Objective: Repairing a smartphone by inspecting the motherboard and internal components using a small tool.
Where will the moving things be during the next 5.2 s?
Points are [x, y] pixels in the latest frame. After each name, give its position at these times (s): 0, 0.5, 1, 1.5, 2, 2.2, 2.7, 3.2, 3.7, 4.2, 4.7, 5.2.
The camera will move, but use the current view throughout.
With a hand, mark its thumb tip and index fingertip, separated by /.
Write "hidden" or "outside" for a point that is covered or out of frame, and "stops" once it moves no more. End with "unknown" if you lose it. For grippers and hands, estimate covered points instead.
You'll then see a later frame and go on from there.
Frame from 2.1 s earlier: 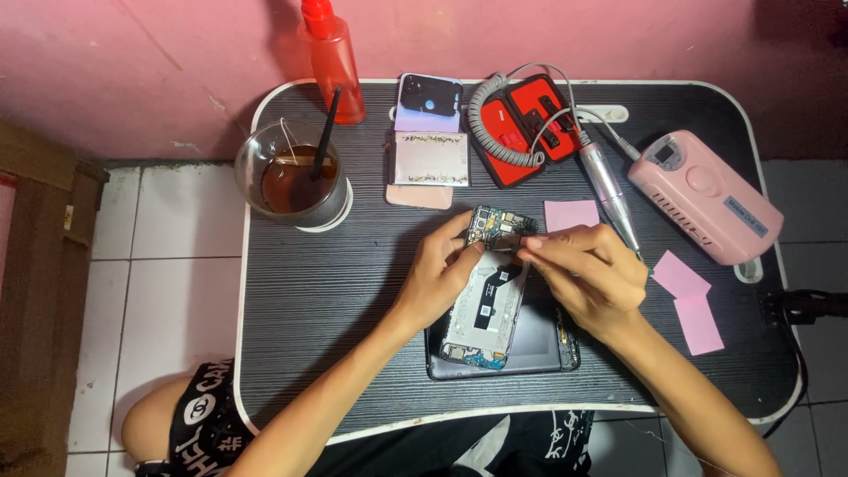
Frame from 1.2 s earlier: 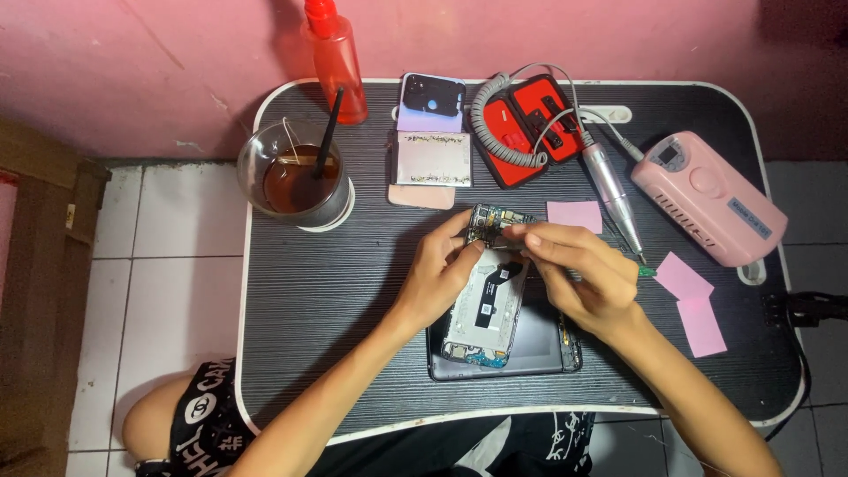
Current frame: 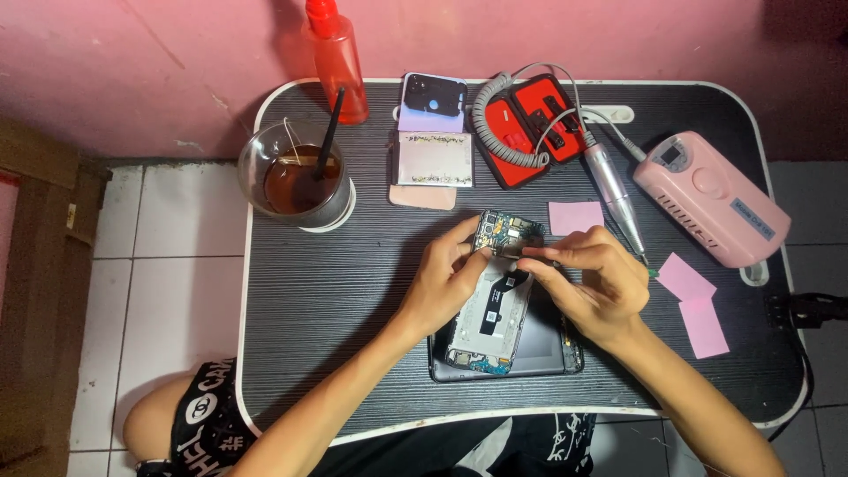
left hand: [485, 251]/[493, 216] [484, 237]/[490, 200] [477, 245]/[485, 208] [484, 244]/[486, 207] [472, 245]/[477, 208] [473, 248]/[477, 213] [479, 250]/[482, 214] [471, 245]/[472, 211] [470, 245]/[472, 212] [477, 248]/[479, 213] [485, 255]/[493, 220] [473, 245]/[480, 210]
right hand: [524, 261]/[545, 251] [534, 249]/[527, 239] [529, 256]/[529, 253] [529, 259]/[542, 258] [534, 254]/[535, 252] [524, 266]/[530, 269] [535, 257]/[554, 270] [527, 259]/[517, 256] [532, 259]/[533, 261] [527, 264]/[535, 262] [534, 258]/[552, 226] [530, 256]/[525, 256]

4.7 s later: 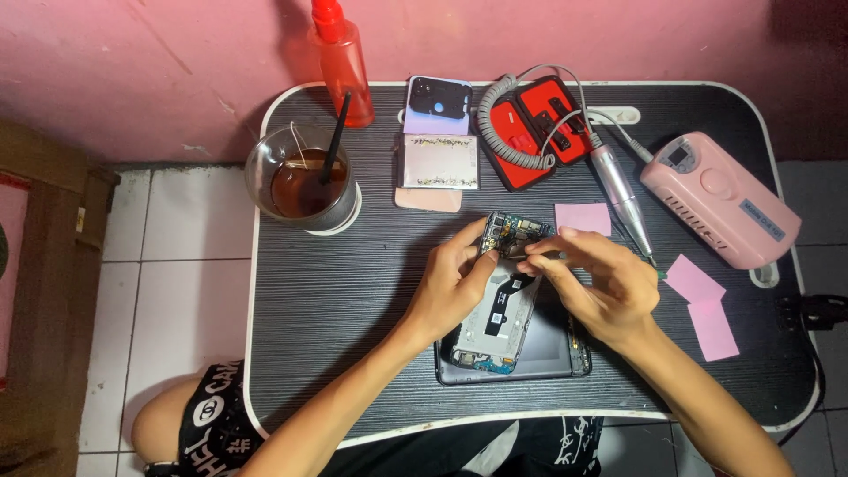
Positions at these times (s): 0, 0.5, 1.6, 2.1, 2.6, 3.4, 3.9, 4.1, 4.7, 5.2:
left hand: [490, 256]/[498, 222] [478, 247]/[484, 212] [480, 245]/[483, 211] [485, 255]/[490, 221] [483, 252]/[486, 216] [483, 255]/[488, 218] [483, 245]/[486, 206] [480, 253]/[483, 216] [483, 254]/[484, 219] [476, 250]/[477, 216]
right hand: [539, 260]/[557, 227] [536, 258]/[531, 258] [531, 271]/[534, 270] [545, 268]/[566, 254] [541, 257]/[545, 260] [543, 262]/[549, 265] [534, 268]/[536, 270] [531, 271]/[533, 277] [537, 267]/[544, 273] [533, 263]/[541, 270]

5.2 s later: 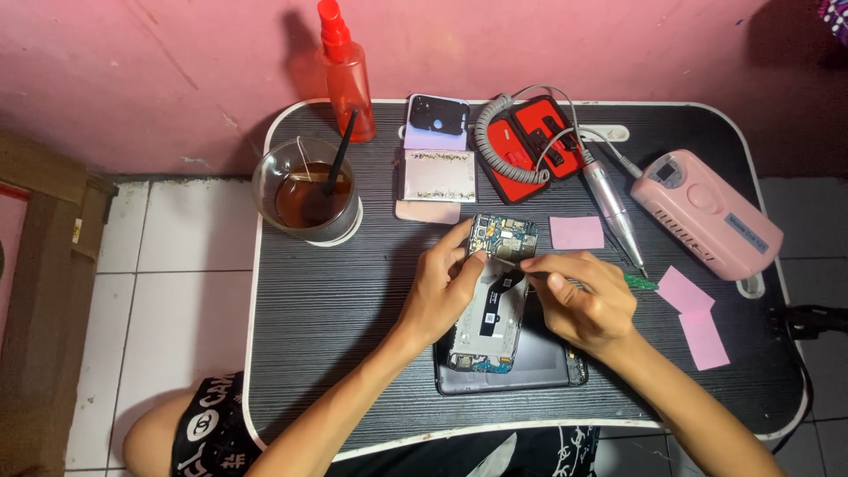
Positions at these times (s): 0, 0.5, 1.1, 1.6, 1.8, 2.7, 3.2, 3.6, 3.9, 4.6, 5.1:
opened smartphone chassis with exposed motherboard: [493, 293] [491, 293] [492, 295] [491, 294] [491, 294] [484, 292] [443, 260] [449, 253] [450, 255] [450, 258] [473, 263]
thin black metal repair tool: [526, 269] [532, 267] [528, 267] [531, 265] [533, 265] [600, 201] [552, 219] [528, 234] stops
left hand: [475, 259]/[476, 226] [476, 258]/[476, 226] [479, 259]/[479, 226] [478, 259]/[476, 227] [477, 260]/[477, 227] [470, 243]/[470, 215] [425, 221]/[425, 197] [479, 244]/[441, 184] [479, 248]/[440, 178] [484, 238]/[438, 175] [495, 276]/[463, 180]
right hand: [531, 271]/[539, 277] [535, 265]/[543, 276] [531, 267]/[542, 278] [531, 265]/[542, 276] [529, 267]/[541, 275] [610, 184]/[637, 179] [545, 229]/[546, 207] [526, 241]/[524, 236] stops

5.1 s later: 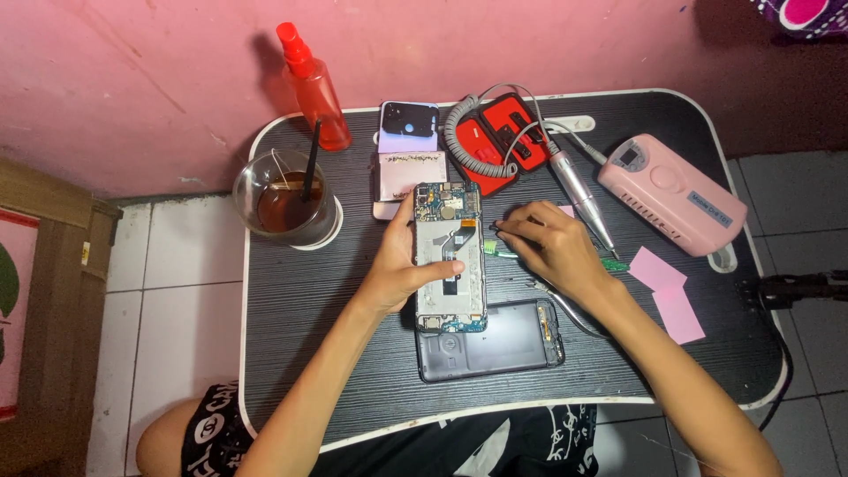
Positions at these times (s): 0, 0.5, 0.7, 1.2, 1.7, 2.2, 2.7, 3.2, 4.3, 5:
opened smartphone chassis with exposed motherboard: [449, 257] [444, 266] [442, 269] [431, 269] [413, 246] [415, 240] [414, 231] [414, 229] [468, 273] [447, 258]
thin black metal repair tool: [501, 228] [499, 228] [498, 228] [499, 229] [500, 228] [515, 238] stops
left hand: [468, 268]/[435, 180] [466, 249]/[441, 190] [464, 252]/[440, 197] [459, 239]/[434, 199] [443, 202]/[391, 183] [448, 219]/[398, 183] [442, 214]/[375, 169] [419, 218]/[403, 184] [472, 257]/[457, 206] [427, 237]/[412, 205]
right hand: [502, 235]/[500, 232] [501, 233]/[500, 232] [500, 234]/[499, 233] [500, 234]/[499, 232] [502, 235]/[499, 231] [521, 221]/[517, 215] [515, 251]/[511, 245] [513, 274]/[523, 279] [556, 201]/[557, 205] [580, 188]/[582, 188]

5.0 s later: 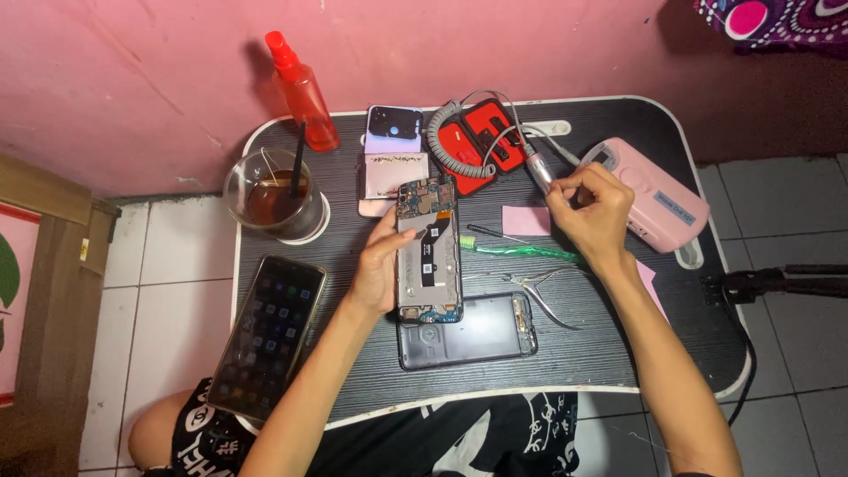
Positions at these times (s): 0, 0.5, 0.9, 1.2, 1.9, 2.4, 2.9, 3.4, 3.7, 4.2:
opened smartphone chassis with exposed motherboard: [428, 252] [410, 230] [412, 234] [403, 235] [409, 242] [423, 247] [433, 247] [441, 245] [439, 243] [432, 247]
black plastic motherboard cover: [394, 123] [394, 123] [394, 123] [394, 123] [394, 123] [390, 126] [398, 119] [487, 164] [482, 184] [463, 196]
left hand: [407, 231]/[396, 202] [387, 217]/[375, 190] [399, 196]/[429, 181] [398, 208]/[418, 185] [401, 212]/[409, 180] [402, 215]/[405, 188] [412, 217]/[414, 188] [415, 218]/[415, 191] [413, 211]/[414, 189] [422, 209]/[422, 180]
right hand: [553, 186]/[554, 186] [622, 164]/[620, 162] [756, 158]/[751, 169] [732, 160]/[725, 163] [634, 154]/[636, 172] [404, 136]/[395, 110] [392, 141]/[382, 102] [481, 190]/[480, 132] [472, 210]/[483, 159] [456, 216]/[465, 172]

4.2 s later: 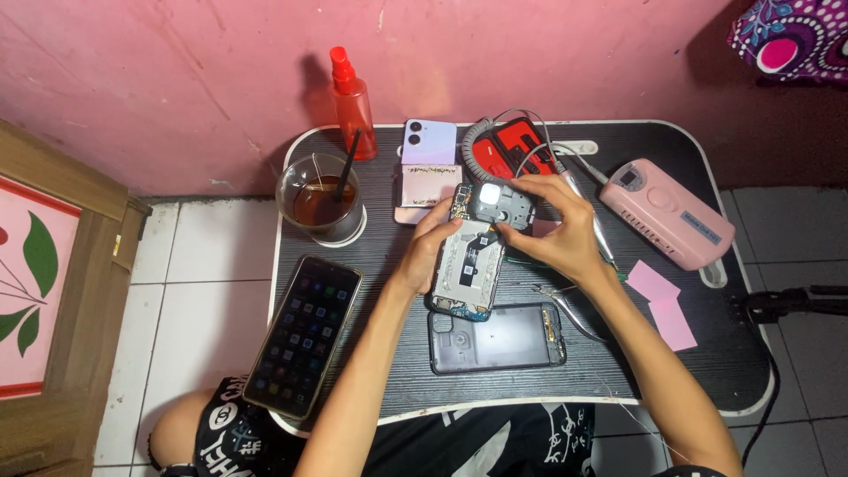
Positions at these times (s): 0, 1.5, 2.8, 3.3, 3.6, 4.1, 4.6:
opened smartphone chassis with exposed motherboard: [469, 254] [435, 193] hidden [433, 182] stops
black plastic motherboard cover: [502, 207] [581, 163] [559, 167] [511, 197] [477, 207] [460, 204] [485, 218]
green toothbrush: [548, 262] [548, 262] [548, 262] [548, 262] [533, 259] [542, 239] [541, 232]
left hand: [462, 217]/[461, 190] [424, 155]/[420, 137] [465, 156]/[424, 130] [510, 204]/[519, 179] [474, 213]/[478, 188] [468, 215]/[464, 187] [494, 232]/[486, 197]
right hand: [498, 225]/[511, 183] [586, 167]/[579, 160] [565, 175]/[563, 169] [514, 216]/[517, 206] [536, 273]/[544, 257] [552, 249]/[552, 238] [555, 241]/[544, 230]

